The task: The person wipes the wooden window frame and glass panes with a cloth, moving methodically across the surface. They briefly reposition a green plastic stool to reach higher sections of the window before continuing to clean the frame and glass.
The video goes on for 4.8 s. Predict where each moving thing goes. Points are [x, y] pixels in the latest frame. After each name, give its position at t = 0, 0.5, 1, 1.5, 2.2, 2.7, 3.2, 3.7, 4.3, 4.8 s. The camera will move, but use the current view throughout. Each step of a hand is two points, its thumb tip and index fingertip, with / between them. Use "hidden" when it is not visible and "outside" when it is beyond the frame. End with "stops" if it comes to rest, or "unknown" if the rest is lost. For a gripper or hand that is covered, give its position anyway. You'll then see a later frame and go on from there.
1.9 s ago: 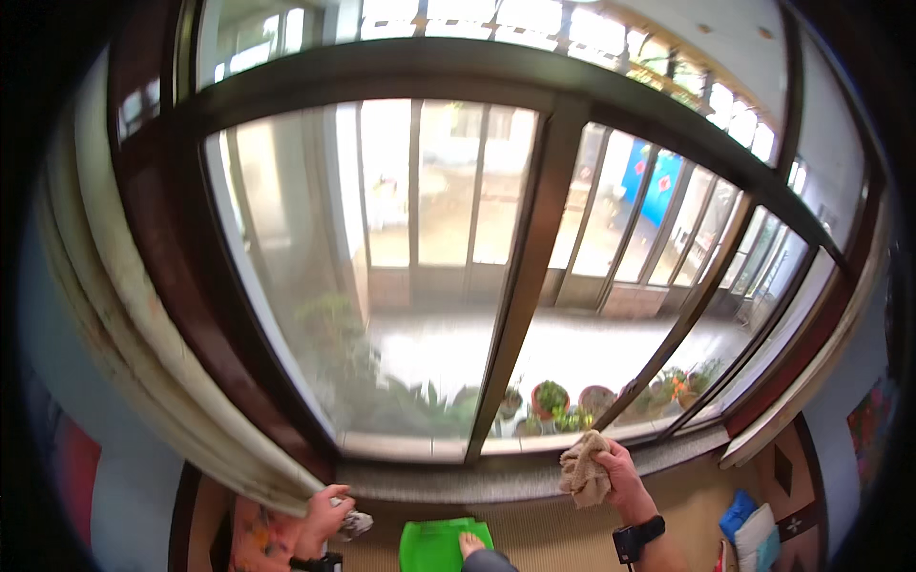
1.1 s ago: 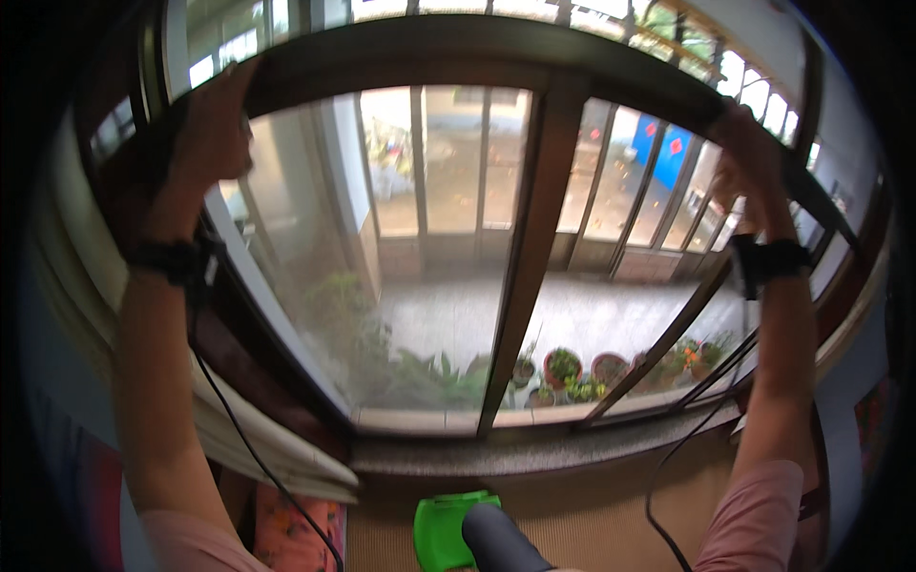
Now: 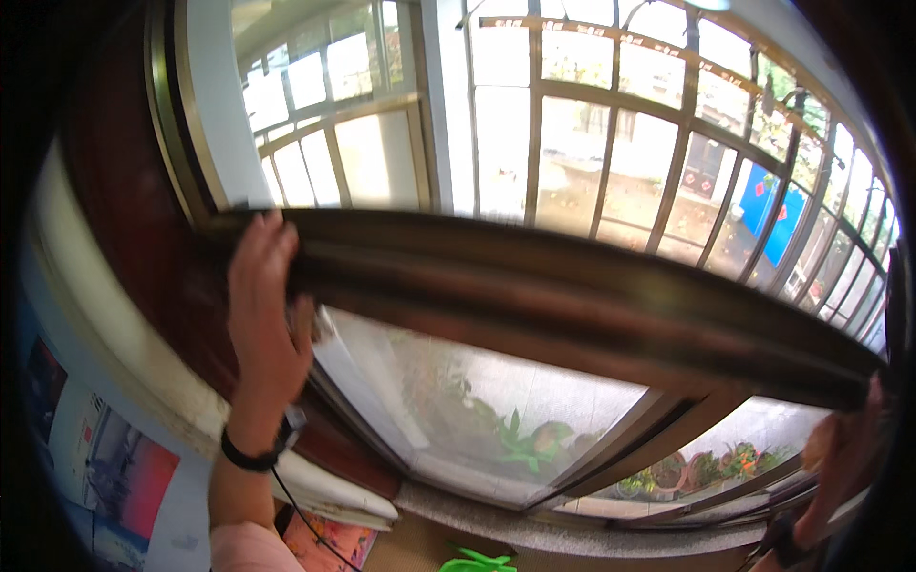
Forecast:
beige cloth: [822, 443] [791, 457] [796, 455] hidden hidden hidden hidden hidden hidden hidden
grey-white rag: [318, 326] [331, 346] [272, 361] [286, 351] [290, 348] hidden hidden hidden hidden hidden
left hand: [298, 285]/[295, 229] [329, 322]/[321, 277] [349, 320]/[341, 269] [362, 296]/[363, 257] [359, 297]/[360, 255] [359, 304]/[355, 258] [352, 313]/[341, 263] [340, 304]/[328, 257] [326, 320]/[309, 261] [319, 322]/[304, 265]
right hand: [841, 417]/[867, 381] [804, 427]/[836, 398] [814, 421]/[835, 386] unknown

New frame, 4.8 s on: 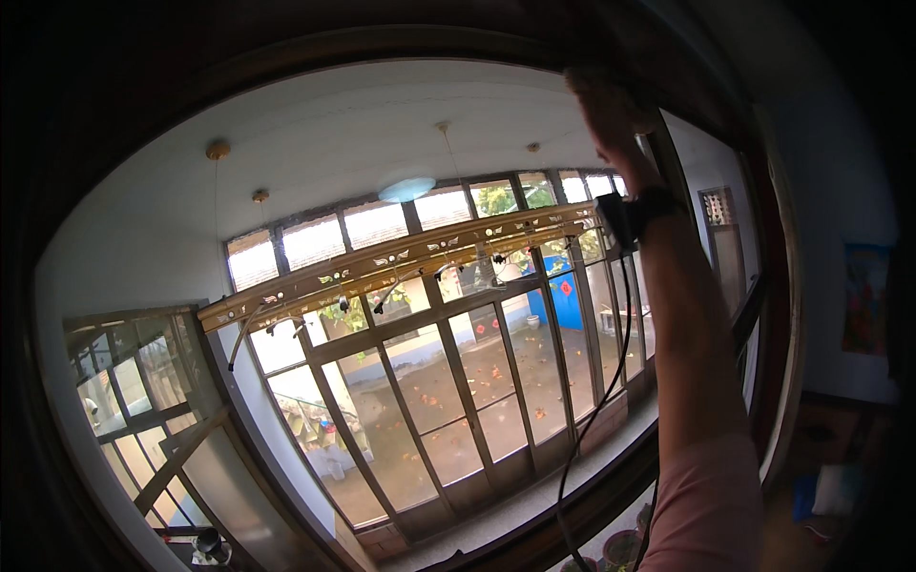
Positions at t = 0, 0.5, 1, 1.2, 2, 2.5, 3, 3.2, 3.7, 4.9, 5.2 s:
beige cloth: [613, 109] [640, 157] [656, 230] [635, 138] [591, 122] [152, 233] [613, 210] [612, 210] [121, 337] [72, 355] [80, 387]
right hand: [572, 93]/[571, 86] [634, 150]/[632, 128] [654, 219]/[649, 191] [615, 111]/[617, 119] [531, 105]/[539, 78] [121, 296]/[120, 239] [579, 194]/[587, 170] [569, 188]/[587, 173] [125, 382]/[105, 361] [77, 412]/[56, 372] [97, 432]/[73, 412]

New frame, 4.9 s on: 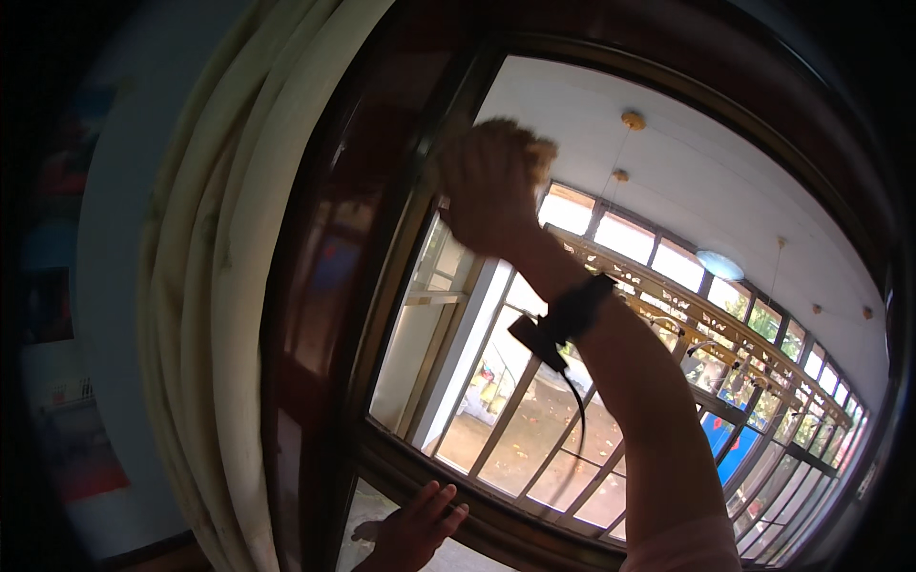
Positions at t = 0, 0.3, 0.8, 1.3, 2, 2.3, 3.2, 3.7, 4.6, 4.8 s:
beige cloth: [494, 160] [478, 191] [447, 222] [435, 242] [410, 354] [388, 405] [398, 362] [455, 182] [512, 55] [521, 58]
right hand: [438, 201]/[450, 150] [451, 240]/[440, 199] [434, 266]/[417, 226] [420, 294]/[397, 244] [404, 395]/[379, 370] [389, 443]/[363, 426] [379, 400]/[359, 372] [440, 213]/[421, 194] [491, 76]/[481, 54] [490, 68]/[485, 49]

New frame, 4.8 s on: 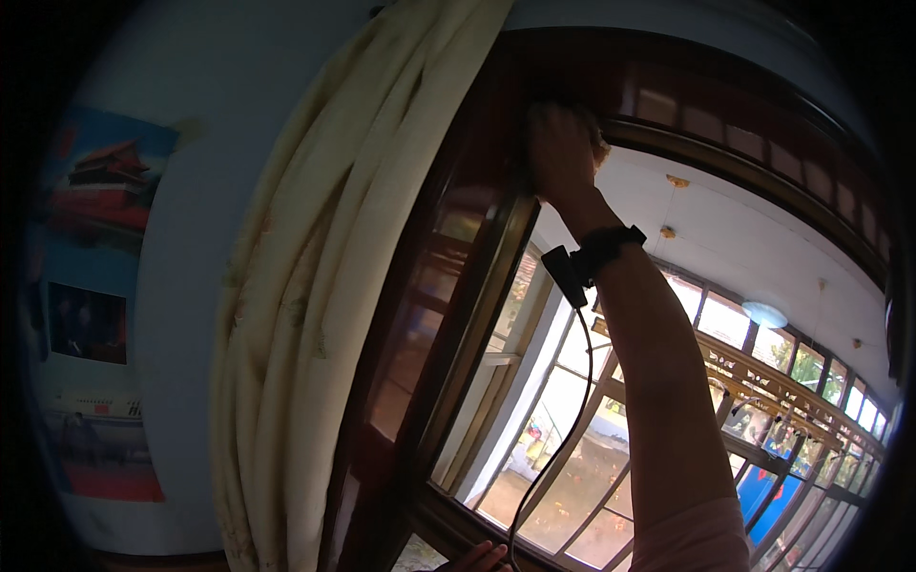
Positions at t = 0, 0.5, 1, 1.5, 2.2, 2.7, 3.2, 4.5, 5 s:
beige cloth: [572, 136] [582, 146] [751, 191] hidden [889, 327] hidden hidden hidden hidden
left hand: outside/[510, 563] outside/[506, 560] outside/[497, 558] [469, 571]/[487, 552] outside/[477, 551] outside/[470, 548] outside/[461, 547] outside/[438, 543] unknown
right hand: [545, 147]/[539, 127] [565, 162]/[555, 129] [740, 208]/[736, 181] unknown

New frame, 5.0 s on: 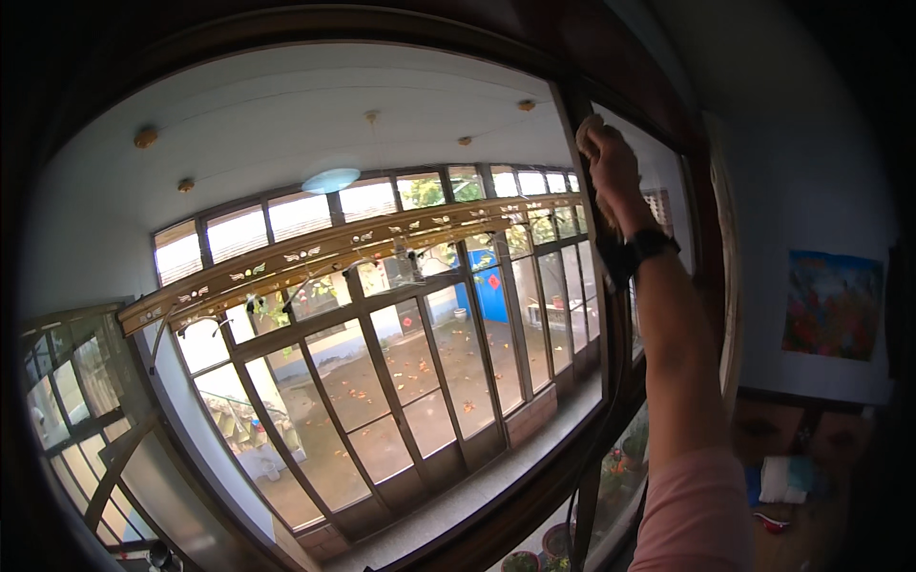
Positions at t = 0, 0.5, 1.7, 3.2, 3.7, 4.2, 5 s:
beige cloth: [590, 143] [617, 350] [622, 387] [595, 137] [583, 104] [618, 207] [623, 401]
right hand: [591, 146]/[587, 135] [615, 357]/[608, 343] [618, 387]/[631, 362] [590, 120]/[597, 113] [572, 78]/[575, 72] [605, 184]/[617, 177] [617, 382]/[629, 365]

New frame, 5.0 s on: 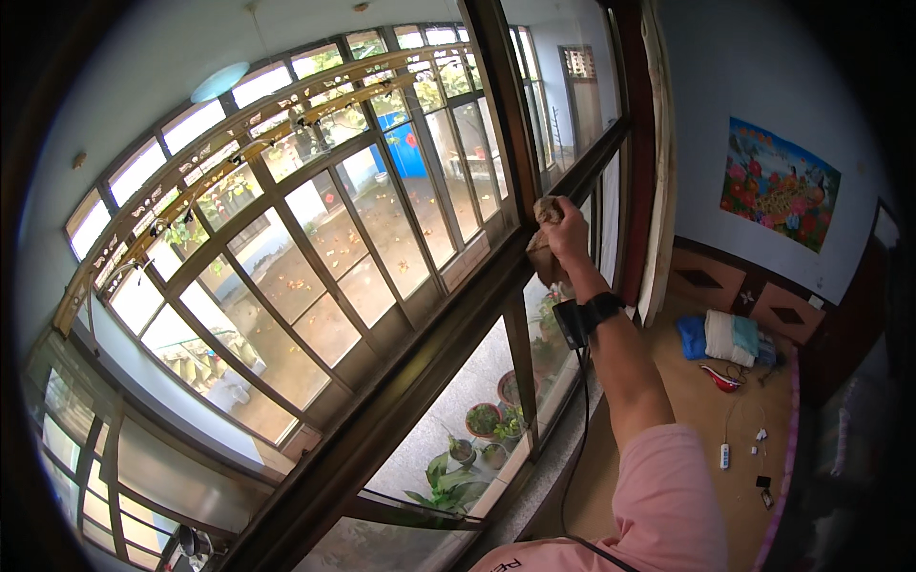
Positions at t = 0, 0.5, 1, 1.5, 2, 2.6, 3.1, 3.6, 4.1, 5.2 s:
beige cloth: [547, 232] [526, 185] [588, 204] [560, 196] [557, 210] [478, 297] [532, 209] [490, 256] [293, 488] [159, 531]
grey-white rag: hidden hidden hidden hidden hidden hidden hidden hidden [351, 526] [382, 265]
left hand: outside outside outside outside outside outside outside outside/[171, 547] [337, 524]/[299, 461] [175, 562]/[144, 512]
right hand: [537, 211]/[548, 193] [527, 186]/[522, 180] [575, 171]/[588, 166] [552, 189]/[558, 185] [556, 217]/[565, 196] [490, 311]/[489, 296] [540, 209]/[552, 191] [510, 248]/[508, 237] [306, 514]/[271, 474] [418, 213]/[400, 190]

